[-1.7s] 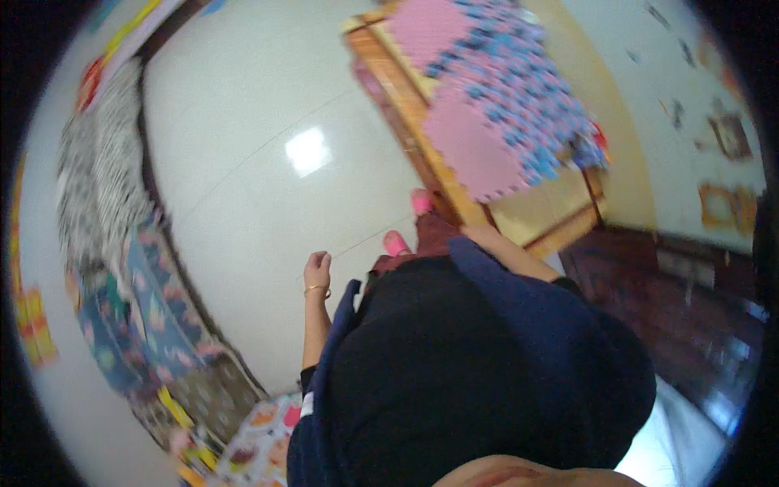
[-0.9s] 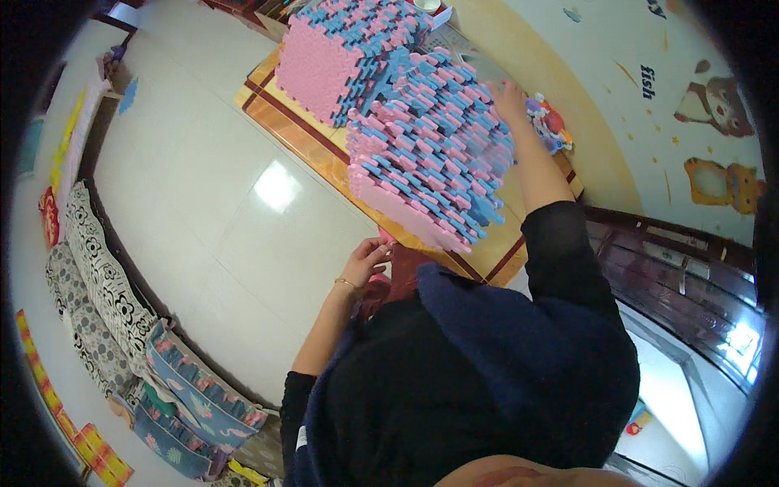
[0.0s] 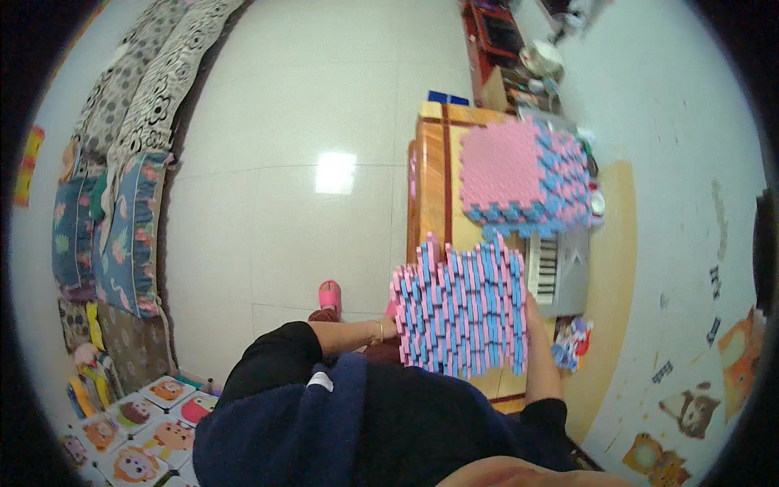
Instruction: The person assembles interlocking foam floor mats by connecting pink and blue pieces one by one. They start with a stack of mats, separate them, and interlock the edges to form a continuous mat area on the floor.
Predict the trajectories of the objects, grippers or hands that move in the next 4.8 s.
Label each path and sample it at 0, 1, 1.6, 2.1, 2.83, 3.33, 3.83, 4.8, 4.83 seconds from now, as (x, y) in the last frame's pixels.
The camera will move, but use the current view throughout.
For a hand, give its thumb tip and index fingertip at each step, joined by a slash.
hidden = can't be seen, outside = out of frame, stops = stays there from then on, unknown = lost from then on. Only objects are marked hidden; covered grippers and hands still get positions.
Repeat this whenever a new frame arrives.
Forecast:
stack of pink and blue foam mats: (460, 307) outside outside outside outside outside stops
left hand: (418, 322)/(419, 319) (200, 16)/outside outside outside outside outside outside outside outside
right hand: (523, 287)/(509, 285) (496, 41)/(489, 47) outside outside outside outside outside outside outside

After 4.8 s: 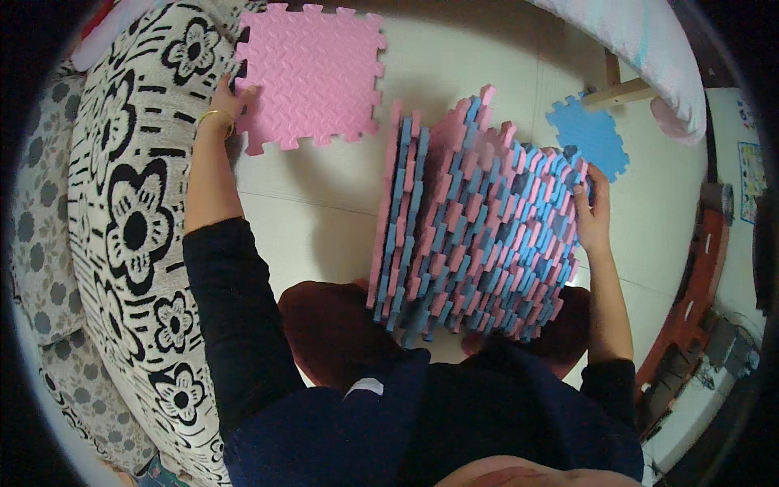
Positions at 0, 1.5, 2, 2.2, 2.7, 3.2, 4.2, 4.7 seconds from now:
stack of pink and blue foam mats: (478, 225) (486, 236) (488, 233) (490, 231) (489, 233) (491, 234) (532, 313) (532, 313)
pink foam mat tile: (310, 79) (351, 75) stops
blue foam mat tile: hidden hidden hidden hidden hidden hidden (697, 131) (250, 82)
left hand: (255, 84)/(239, 73) (454, 176)/(457, 124) (437, 168)/(446, 149) (415, 142)/(423, 129) (427, 191)/(416, 182) (428, 186)/(418, 180) (609, 294)/(622, 138) (237, 167)/(225, 158)
right hand: (579, 187)/(589, 165) (588, 226)/(603, 197) (592, 190)/(604, 165) (581, 175)/(596, 153) (571, 149)/(577, 130) (585, 215)/(592, 185) unknown

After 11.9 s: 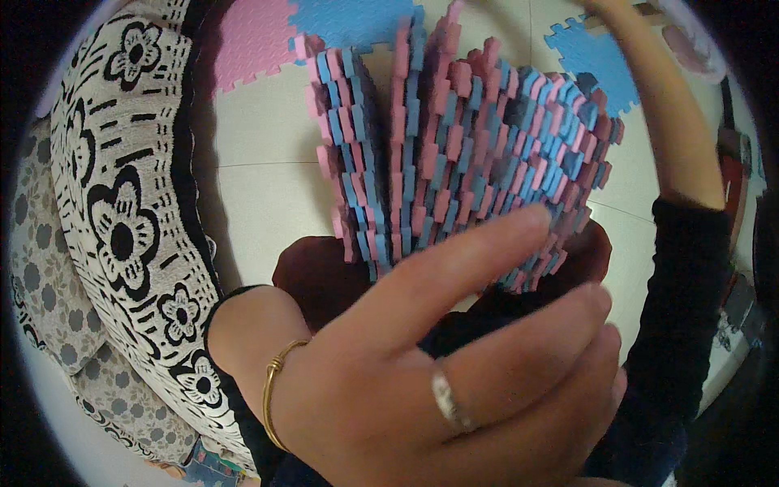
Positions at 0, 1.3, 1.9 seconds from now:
pink foam mat tile: hidden (570, 214) (640, 87)
left hand: (563, 416)/(592, 406) (565, 231)/(587, 196) (567, 220)/(581, 180)

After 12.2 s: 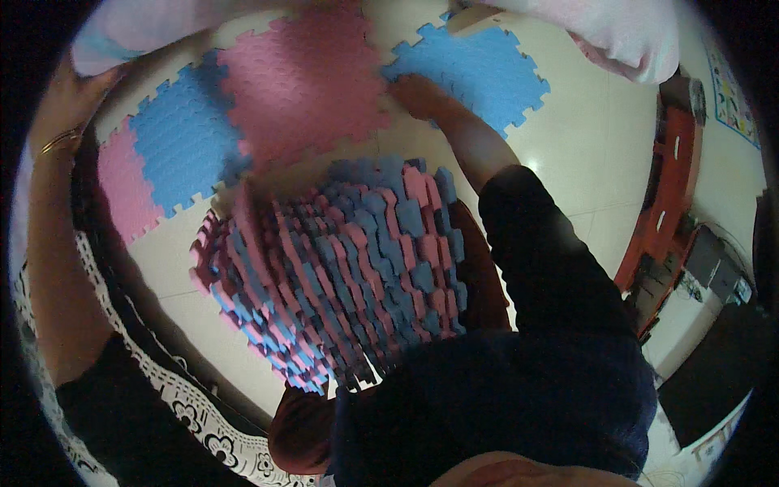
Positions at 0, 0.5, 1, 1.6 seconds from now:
blue foam mat tile: (469, 75) (471, 76) (449, 91) (448, 98)
right hand: (413, 104)/(396, 94) (397, 86)/(393, 78) (485, 115)/(505, 118) (468, 125)/(471, 132)

